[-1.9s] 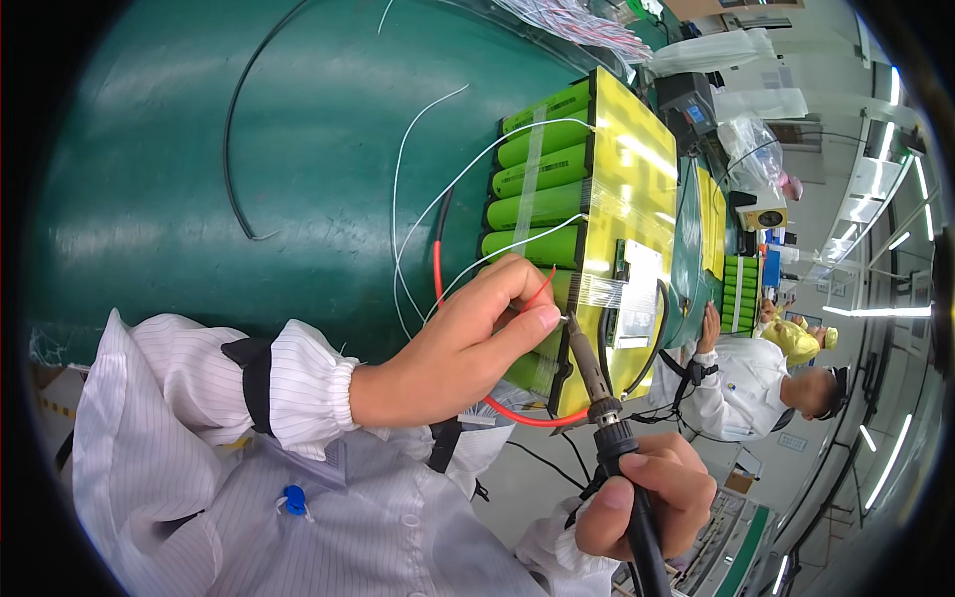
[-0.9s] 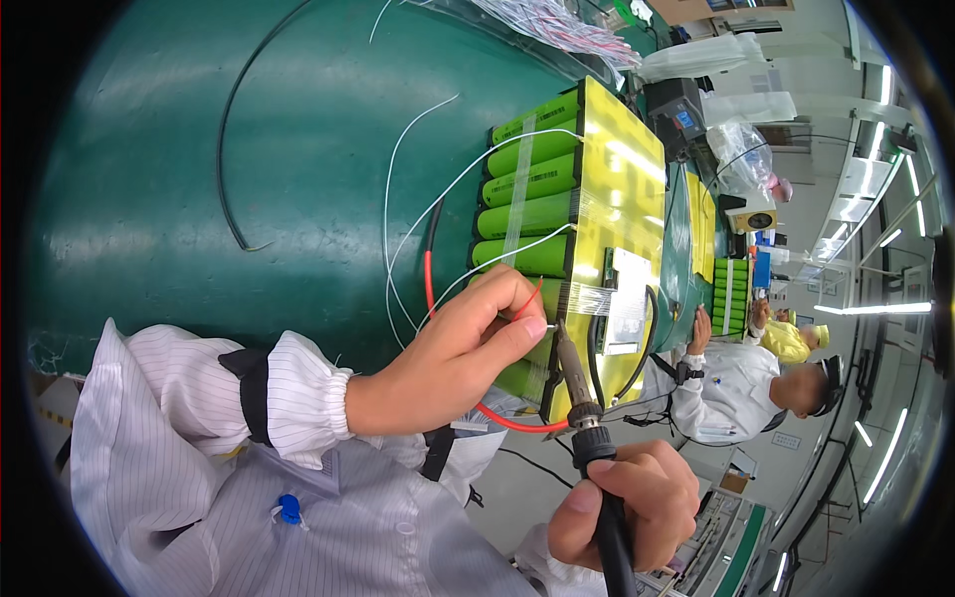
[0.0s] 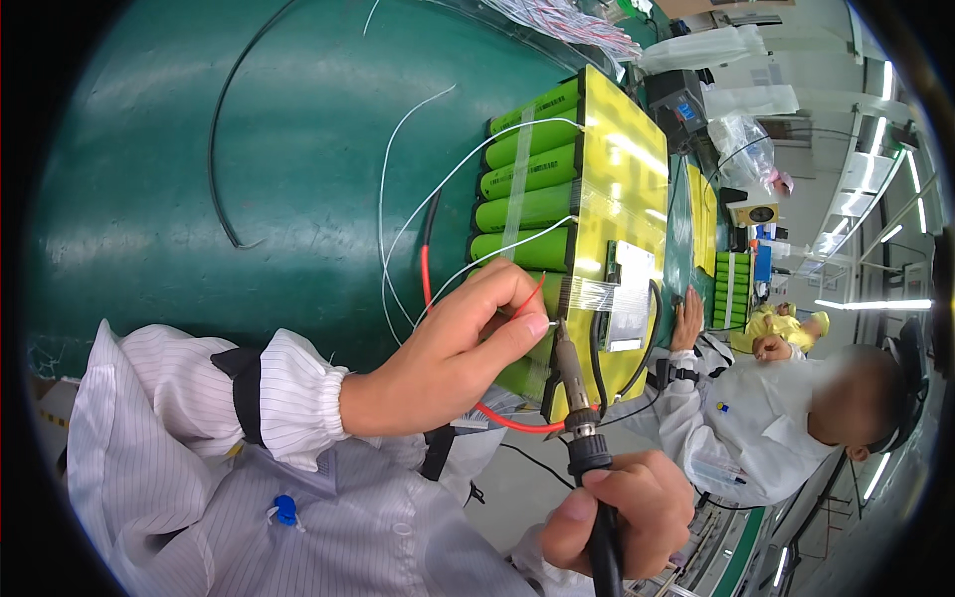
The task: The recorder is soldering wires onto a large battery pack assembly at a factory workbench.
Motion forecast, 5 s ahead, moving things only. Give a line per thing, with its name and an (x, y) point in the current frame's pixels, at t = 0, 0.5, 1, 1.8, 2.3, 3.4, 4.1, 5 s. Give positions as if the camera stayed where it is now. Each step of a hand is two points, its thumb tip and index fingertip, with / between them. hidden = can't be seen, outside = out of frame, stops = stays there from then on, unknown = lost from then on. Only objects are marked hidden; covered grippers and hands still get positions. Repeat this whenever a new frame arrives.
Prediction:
soldering iron: (589, 454) (587, 467) (593, 461) (586, 457) (587, 459) (698, 487) (701, 478) (700, 473)
thin red wire: (531, 296) (529, 300) (533, 301) (531, 300) (528, 300) hidden hidden (448, 385)
thin white wire: (552, 324) (547, 332) (553, 327) (489, 338) (487, 338) (552, 330) (549, 326) (472, 355)
left hand: (534, 324)/(524, 331) (532, 331)/(518, 339) (536, 329)/(523, 334) (534, 330)/(519, 332) (534, 329)/(512, 333) (532, 333)/(518, 337) (533, 330)/(515, 333) (447, 321)/(474, 305)
right hand: (570, 486)/(609, 472) (567, 507)/(610, 487) (578, 503)/(619, 477) (567, 495)/(603, 478) (571, 496)/(611, 476) (707, 537)/(718, 516) (699, 518)/(715, 500) (714, 500)/(710, 484)

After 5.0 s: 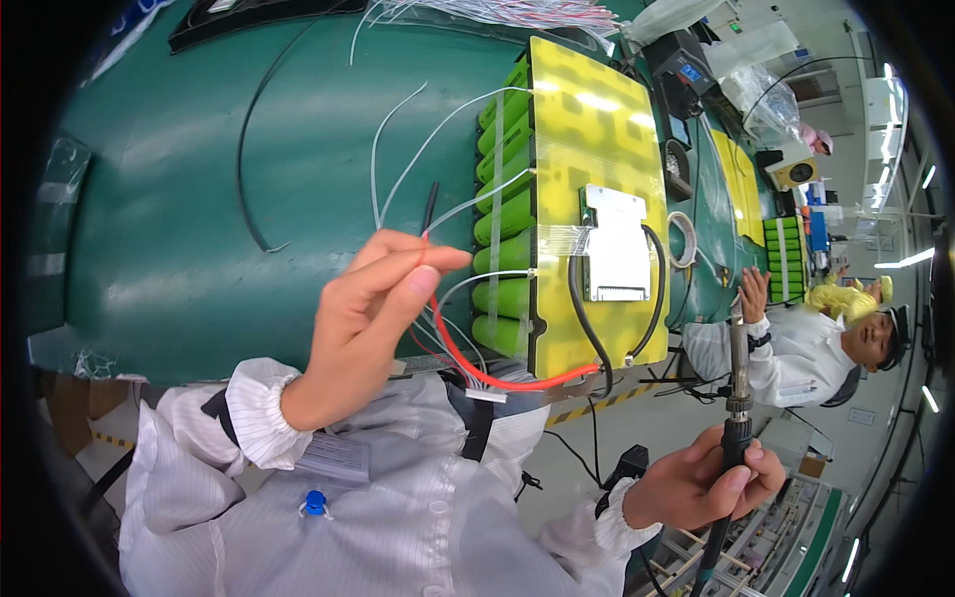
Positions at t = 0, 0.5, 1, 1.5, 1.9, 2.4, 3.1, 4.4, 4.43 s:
soldering iron: (736, 436) (720, 453) (654, 466) (659, 453) (668, 459) (616, 465) (603, 456) (653, 457) (655, 455)
black-sleeved solder wire: (257, 96) (257, 96) (257, 96) (257, 96) (317, 74) (558, 308) (472, 232) (260, 110) (260, 110)
thin red wire: (422, 325) (482, 462) (541, 452) (404, 406) (432, 324) stops
left hand: (425, 273)/(458, 264) (399, 431)/(429, 394) (481, 436)/(482, 430) (296, 316)/(291, 298) (248, 264)/(244, 260) (500, 408)/(519, 417) (499, 390)/(525, 401) (247, 288)/(241, 270) (269, 284)/(263, 265)
right hand: (751, 468)/(751, 450) (728, 493)/(729, 468) (676, 513)/(671, 477) (683, 489)/(672, 460) (684, 497)/(676, 466) (639, 502)/(638, 467) (612, 484)/(623, 460) (672, 493)/(663, 464) (676, 489)/(665, 462)

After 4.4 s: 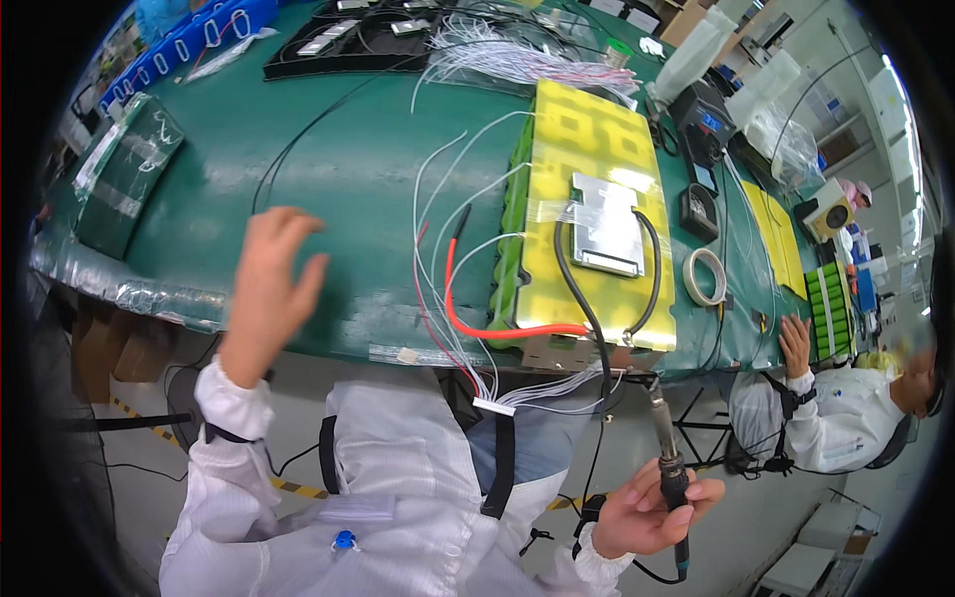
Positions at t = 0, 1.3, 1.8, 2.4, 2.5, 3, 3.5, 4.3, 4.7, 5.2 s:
soldering iron: (671, 476) (665, 471) (663, 469) (653, 473) (654, 472) (651, 471) (652, 459) (655, 444) stops
thin red wire: (424, 309) (409, 314) (423, 322) (407, 401) (409, 418) (488, 430) (541, 392) (510, 429) stops
left hand: (317, 250)/(316, 231) (384, 266)/(383, 269) (367, 280)/(376, 237) (374, 427)/(374, 408) (349, 471)/(360, 450) (479, 451)/(501, 435) (523, 408)/(531, 407) (533, 396)/(538, 399) stops
right hand: (694, 513)/(685, 489) (687, 500)/(681, 478) (686, 498)/(681, 477) (678, 508)/(672, 481) (678, 508)/(672, 481) (674, 508)/(670, 479) (677, 490)/(677, 467) (676, 469)/(687, 445) (666, 472)/(681, 447) (664, 470)/(675, 443)

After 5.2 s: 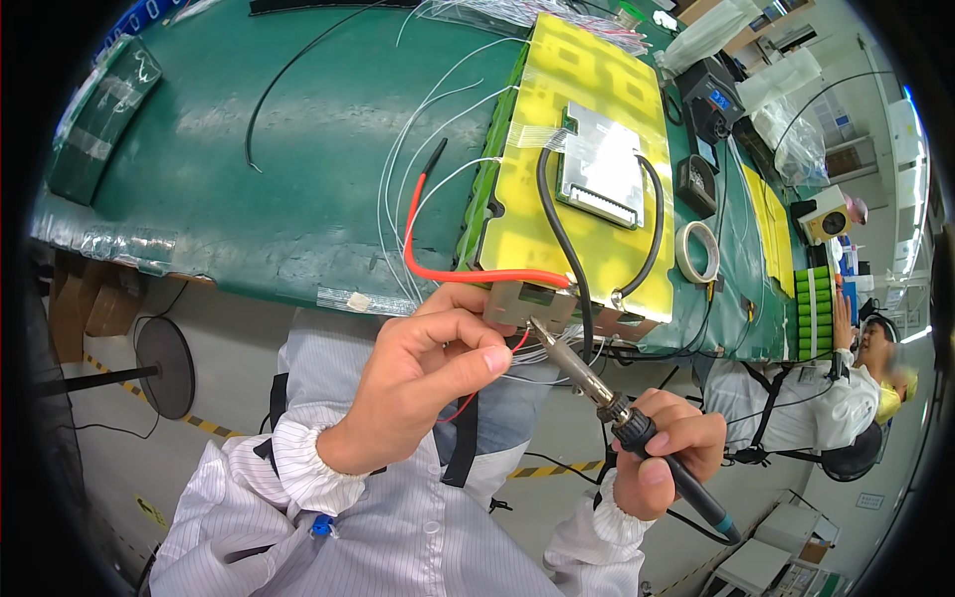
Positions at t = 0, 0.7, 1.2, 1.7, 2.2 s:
soldering iron: (634, 431) (632, 430) (674, 440) (682, 439) (781, 352)
thin red wire: (470, 400) (470, 401) (471, 404) (473, 400) (453, 383)
right hand: (648, 466)/(661, 434) (642, 467)/(666, 440) (693, 489)/(705, 456) (703, 485)/(710, 454) (790, 321)/(785, 317)

